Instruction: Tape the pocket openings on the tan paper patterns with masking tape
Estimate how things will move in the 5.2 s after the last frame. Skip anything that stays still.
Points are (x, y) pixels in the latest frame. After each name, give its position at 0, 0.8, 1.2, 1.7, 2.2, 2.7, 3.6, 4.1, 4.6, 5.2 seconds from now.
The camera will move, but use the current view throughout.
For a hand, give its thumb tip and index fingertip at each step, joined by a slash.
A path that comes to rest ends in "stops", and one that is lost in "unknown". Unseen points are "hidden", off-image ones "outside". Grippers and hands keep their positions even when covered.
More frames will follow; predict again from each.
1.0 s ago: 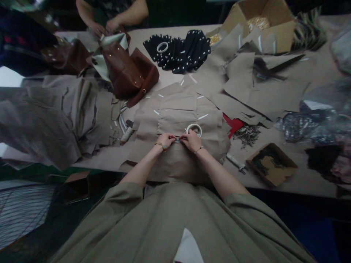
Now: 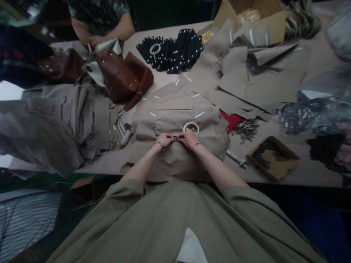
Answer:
white masking tape roll: (191, 130) (191, 131) (191, 131) (192, 130) (192, 130) (190, 128) (187, 156) (182, 156) (214, 132) (206, 108)
left hand: (173, 139)/(174, 139) (171, 139)/(172, 138) (172, 139)/(173, 138) (174, 140)/(175, 139) (174, 140)/(175, 139) (173, 140)/(174, 139) (178, 157)/(179, 153) (173, 155)/(175, 155) (172, 141)/(175, 137) (175, 140)/(168, 138)
right hand: (177, 139)/(177, 138) (174, 140)/(176, 137) (175, 139)/(177, 137) (178, 139)/(178, 137) (177, 139)/(178, 138) (175, 140)/(179, 137) (178, 164)/(181, 144) (174, 157)/(174, 157) (206, 133)/(212, 120) (199, 121)/(199, 114)

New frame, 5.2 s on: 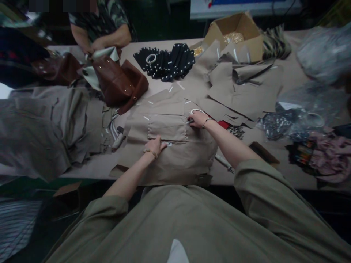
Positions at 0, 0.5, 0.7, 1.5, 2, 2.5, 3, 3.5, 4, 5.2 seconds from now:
white masking tape roll: (196, 114) (288, 48) (280, 109) (270, 166) (233, 157) (174, 146) (175, 138) (178, 143) (275, 156) (176, 137)
tan pattern panel with pocket: (169, 144) (225, 97) (248, 90) (246, 92) stops
tan pattern panel with pocket: hidden (165, 131) (167, 130) (163, 151) stops
left hand: (166, 144)/(160, 142) (151, 170)/(150, 162) (158, 160)/(160, 152) (162, 161)/(158, 158) (167, 151)/(162, 146) (162, 155)/(163, 152) (161, 150)/(161, 148) (165, 152)/(165, 151) (160, 150)/(161, 148) (162, 150)/(162, 147)
right hand: (190, 126)/(190, 120) (256, 60)/(265, 76) (260, 111)/(266, 109) (251, 164)/(252, 162) (221, 158)/(220, 154) (168, 154)/(166, 150) (165, 150)/(165, 147) (165, 152)/(166, 151) (256, 152)/(257, 150) (165, 147)/(165, 147)

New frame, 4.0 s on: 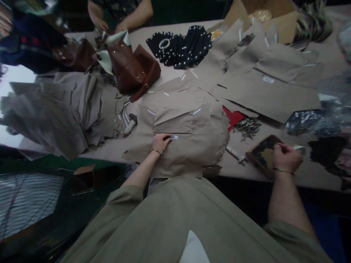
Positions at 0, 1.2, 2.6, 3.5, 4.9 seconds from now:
white masking tape roll: (298, 150) (188, 126) (187, 134) (190, 141) hidden
tan pattern panel with pocket: (174, 137) (175, 138) (178, 138) (236, 75) (236, 75)
left hand: (171, 138)/(172, 136) (173, 138)/(173, 136) (175, 140)/(175, 132) (174, 143)/(176, 144) (164, 147)/(166, 147)
right hand: (275, 146)/(276, 144) (175, 136)/(175, 135) (180, 141)/(177, 134) (192, 130)/(188, 131) unknown

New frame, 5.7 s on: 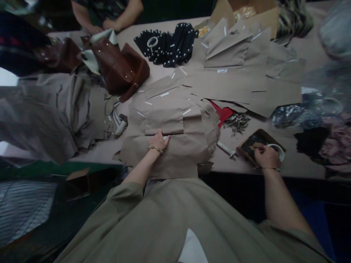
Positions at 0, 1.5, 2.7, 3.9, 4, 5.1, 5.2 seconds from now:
white masking tape roll: (275, 153) (177, 128) stops
left hand: (169, 136)/(162, 134) (162, 136)/(164, 137) stops
right hand: (257, 150)/(256, 149) (165, 138)/(166, 135) stops

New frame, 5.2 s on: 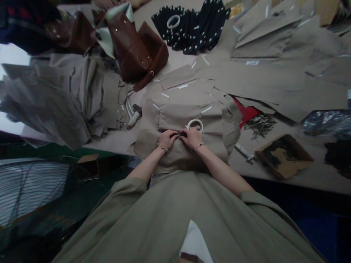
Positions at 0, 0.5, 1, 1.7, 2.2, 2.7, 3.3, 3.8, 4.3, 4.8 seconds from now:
white masking tape roll: (195, 126) (195, 127) (196, 127) (195, 127) (195, 127) (195, 127) (195, 127) (197, 125) (195, 128) (200, 147)
tan pattern panel with pocket: (180, 134) (181, 134) (180, 134) (180, 134) (180, 134) (180, 134) (179, 134) (180, 135) (181, 135) (274, 67)
left hand: (177, 135)/(178, 134) (178, 136)/(182, 135) (178, 134)/(180, 134) (178, 136)/(180, 135) (177, 136)/(180, 136) (177, 136)/(179, 136) (176, 136)/(178, 133) (177, 135)/(178, 135) (177, 136)/(175, 130) (187, 150)/(187, 150)
right hand: (180, 136)/(181, 133) (181, 135)/(182, 133) (180, 135)/(182, 133) (181, 135)/(182, 134) (180, 135)/(181, 133) (179, 135)/(181, 133) (179, 135)/(181, 133) (180, 134)/(183, 132) (184, 137)/(183, 134) (191, 151)/(188, 143)

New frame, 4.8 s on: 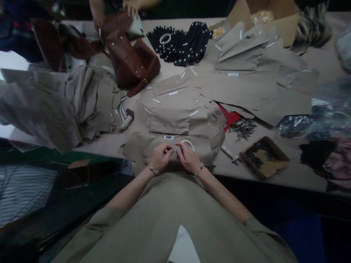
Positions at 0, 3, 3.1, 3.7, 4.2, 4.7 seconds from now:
white masking tape roll: (186, 147) hidden hidden (180, 145) (275, 162) (176, 130)
left hand: (174, 149)/(174, 150) (166, 143)/(164, 139) (168, 144)/(167, 141) (164, 147)/(166, 145) (161, 139)/(163, 136) (162, 138)/(164, 136)
right hand: (177, 151)/(176, 143) (255, 151)/(256, 151) (249, 150)/(250, 149) (175, 148)/(174, 144) (256, 154)/(262, 149) (166, 139)/(165, 135)

